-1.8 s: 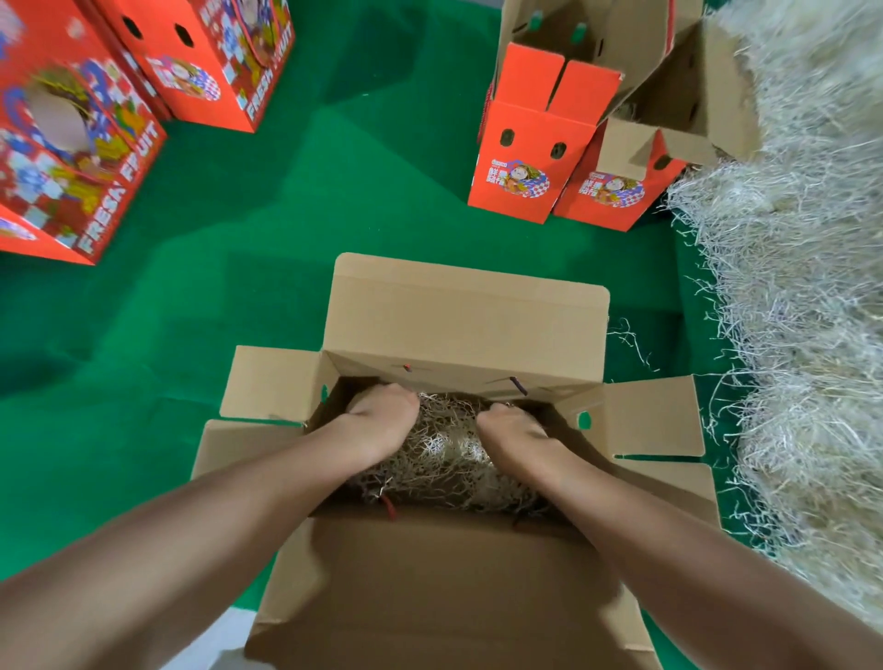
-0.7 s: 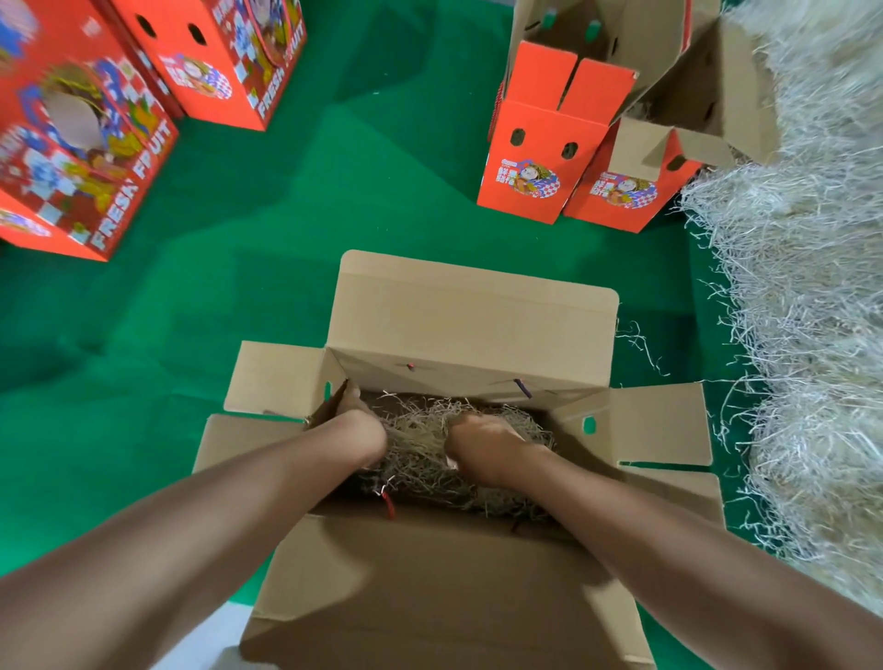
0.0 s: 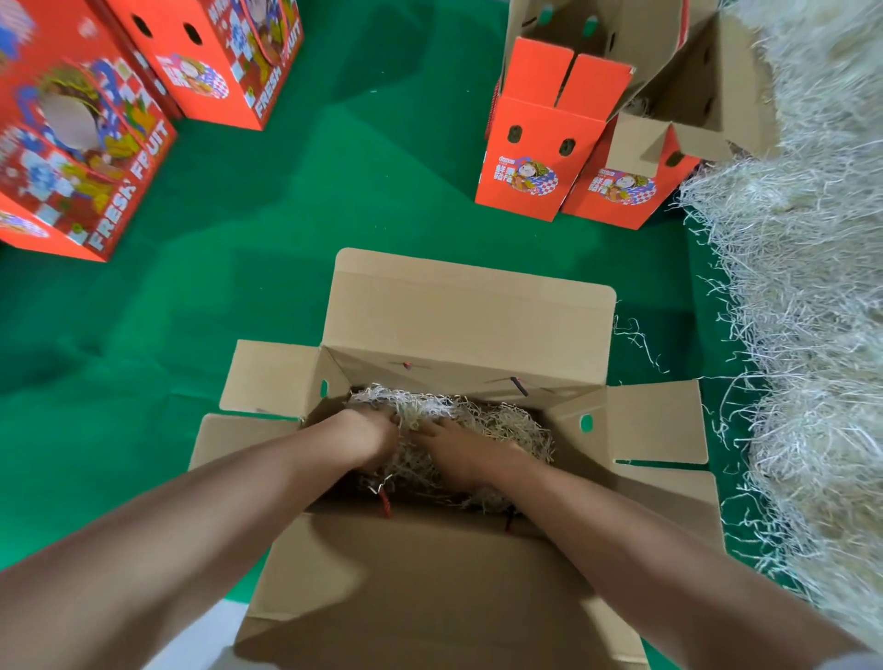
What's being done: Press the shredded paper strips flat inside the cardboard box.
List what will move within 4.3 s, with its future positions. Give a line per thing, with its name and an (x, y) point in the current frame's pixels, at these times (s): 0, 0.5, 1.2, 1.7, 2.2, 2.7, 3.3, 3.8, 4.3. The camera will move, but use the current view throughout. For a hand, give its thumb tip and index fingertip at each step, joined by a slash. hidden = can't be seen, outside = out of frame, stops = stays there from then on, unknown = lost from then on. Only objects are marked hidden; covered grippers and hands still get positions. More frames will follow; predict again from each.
left hand: (374, 440)/(390, 411) (392, 432)/(413, 407) (369, 459)/(370, 457) (432, 470)/(465, 462) (426, 476)/(437, 473) (423, 489)/(440, 482) (404, 482)/(421, 474) (465, 433)/(474, 421) (439, 425)/(443, 408)
right hand: (446, 464)/(409, 431) (449, 444)/(415, 420) (460, 449)/(417, 434) (514, 480)/(495, 475) (489, 484)/(476, 476) (497, 497)/(490, 492) (518, 489)/(507, 485) (511, 454)/(501, 449) (539, 431)/(528, 411)

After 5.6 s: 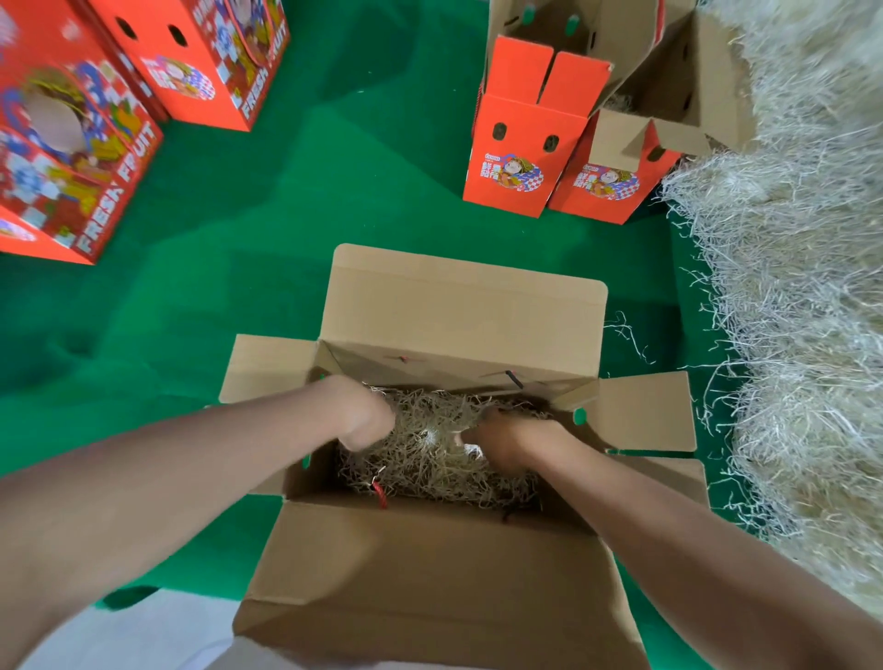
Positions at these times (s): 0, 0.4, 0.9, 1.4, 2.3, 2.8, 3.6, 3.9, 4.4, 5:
left hand: (349, 430)/(345, 434) (371, 427)/(374, 438) (424, 461)/(453, 443) (421, 410)/(427, 400) (403, 445)/(419, 443) (404, 476)/(406, 479) (355, 405)/(360, 416) (346, 433)/(348, 430) (354, 463)/(356, 465) (318, 383)/(328, 360)
right hand: (512, 450)/(466, 435) (512, 447)/(465, 438) (494, 459)/(471, 439) (490, 423)/(480, 414) (506, 470)/(484, 423) (523, 426)/(506, 433) (486, 435)/(451, 408) (482, 439)/(451, 426) (620, 424)/(553, 420) (588, 331)/(598, 290)

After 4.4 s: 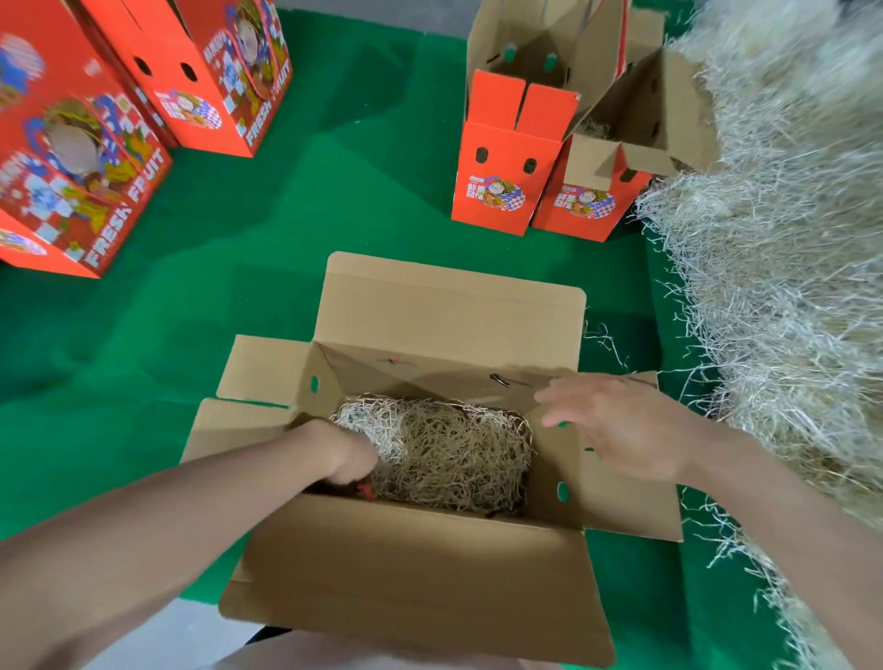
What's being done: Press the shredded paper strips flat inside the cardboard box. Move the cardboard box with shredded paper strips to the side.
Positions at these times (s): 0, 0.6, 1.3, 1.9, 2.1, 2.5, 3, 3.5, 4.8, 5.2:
red cardboard fruit box: (433, 446) (434, 442) (429, 388) (387, 331) (386, 329) (334, 231) (343, 144) (412, 93) (430, 95) (430, 95)
layer of shredded paper strips: (435, 453) (429, 449) (426, 407) (398, 348) (397, 342) (354, 252) (351, 154) (412, 104) (427, 94) (427, 94)
red cardboard fruit box: (211, 69) (211, 69) (211, 69) (211, 69) (211, 69) (211, 69) (211, 69) (211, 69) outside outside
left hand: (339, 465)/(341, 468) (303, 381)/(313, 360) (362, 289)/(379, 250) (381, 432)/(363, 430) (387, 429)/(377, 423) (314, 302)/(313, 279) (331, 177)/(339, 187) (380, 115)/(392, 102) outside (8, 83)/outside
right hand: (589, 421)/(527, 417) (558, 333)/(570, 296) (575, 327)/(586, 324) (459, 391)/(474, 319) (469, 372)/(475, 333) (377, 281)/(398, 215) (392, 209)/(349, 147) (424, 139)/(422, 113) (146, 30)/(142, 31) (164, 78)/(184, 82)

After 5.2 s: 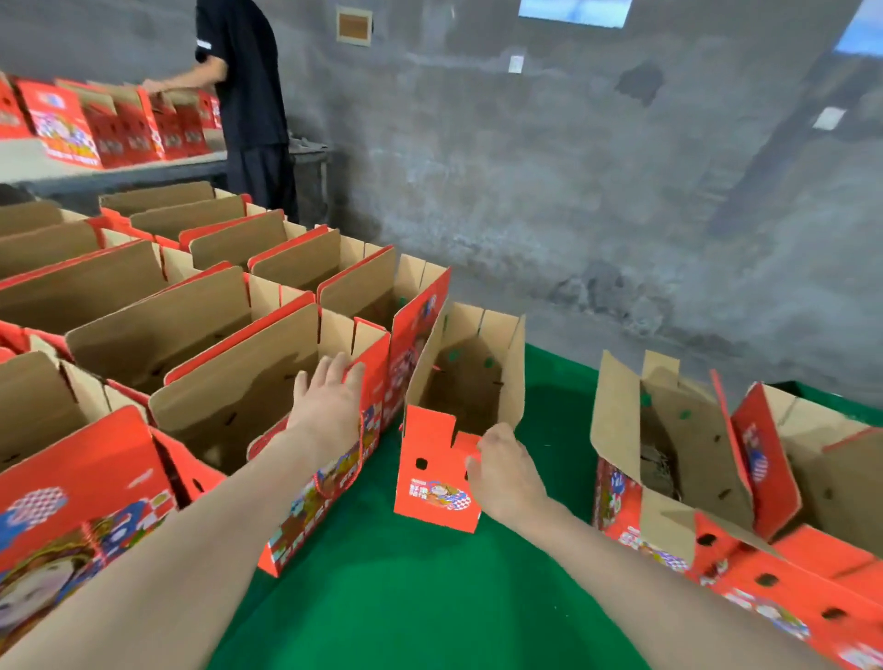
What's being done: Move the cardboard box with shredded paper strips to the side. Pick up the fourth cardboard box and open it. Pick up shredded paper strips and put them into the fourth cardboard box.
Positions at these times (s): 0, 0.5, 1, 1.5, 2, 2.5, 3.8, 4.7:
red cardboard fruit box: (462, 414) outside outside outside outside outside hidden hidden
left hand: (340, 422)/(357, 353) outside outside outside outside outside unknown
right hand: (472, 451)/(479, 449) outside outside unknown

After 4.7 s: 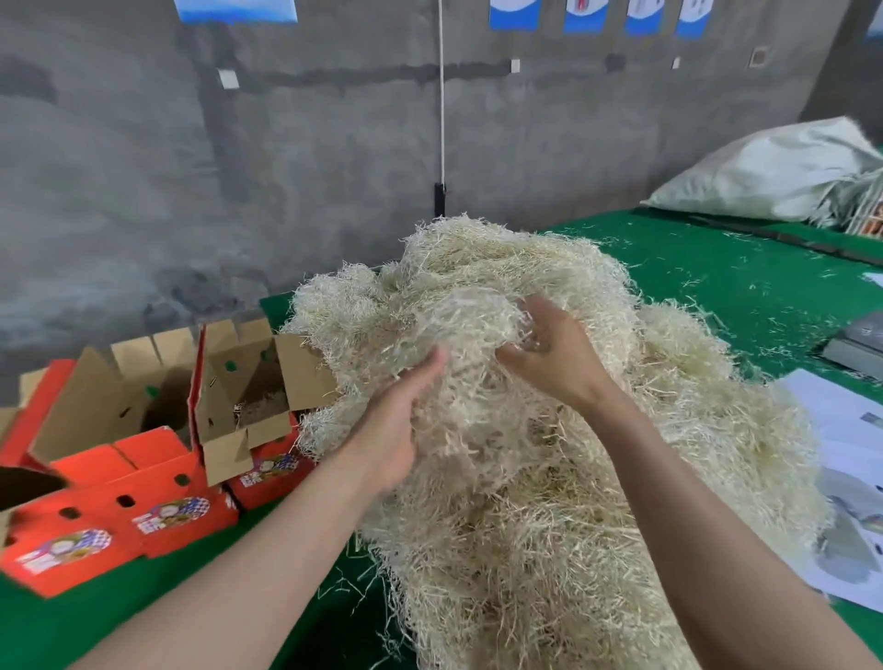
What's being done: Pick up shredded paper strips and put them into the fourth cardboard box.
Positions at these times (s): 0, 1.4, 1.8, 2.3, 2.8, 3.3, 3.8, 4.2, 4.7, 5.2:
clump of shredded paper strips: (466, 373) (384, 376) (329, 373) (287, 367) (124, 412) outside outside outside outside outside
left hand: (460, 350)/(449, 337) (416, 376)/(357, 360) (319, 349)/(326, 344) (291, 318)/(296, 323) (96, 363)/(124, 377) outside outside outside outside outside
right hand: (492, 347)/(501, 300) (401, 391)/(420, 327) (455, 406)/(476, 308) (466, 398)/(465, 383) (455, 407)/(441, 364) outside outside outside outside outside

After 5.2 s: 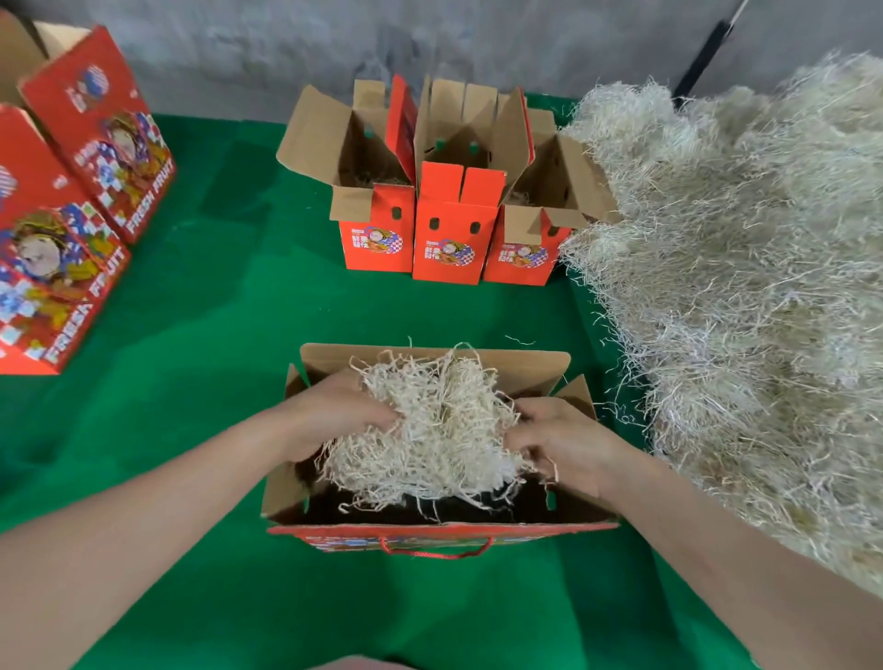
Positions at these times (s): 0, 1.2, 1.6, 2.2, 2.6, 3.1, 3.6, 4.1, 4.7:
clump of shredded paper strips: (428, 435) (421, 454) (444, 452) (440, 452) (432, 448) (432, 455) (430, 461) (449, 450) (455, 452)
left hand: (393, 429)/(370, 381) (428, 460)/(403, 389) (441, 466)/(444, 409) (441, 447)/(420, 406) (422, 432)/(414, 402) (454, 435)/(414, 382) (451, 430)/(438, 405) (477, 397)/(458, 388) (425, 443)/(418, 392)
right hand: (493, 453)/(481, 428) (504, 425)/(523, 433) (484, 442)/(482, 421) (499, 436)/(494, 419) (551, 429)/(530, 416) (451, 426)/(457, 424) (461, 431)/(484, 434) (466, 424)/(460, 399) (470, 452)/(490, 387)

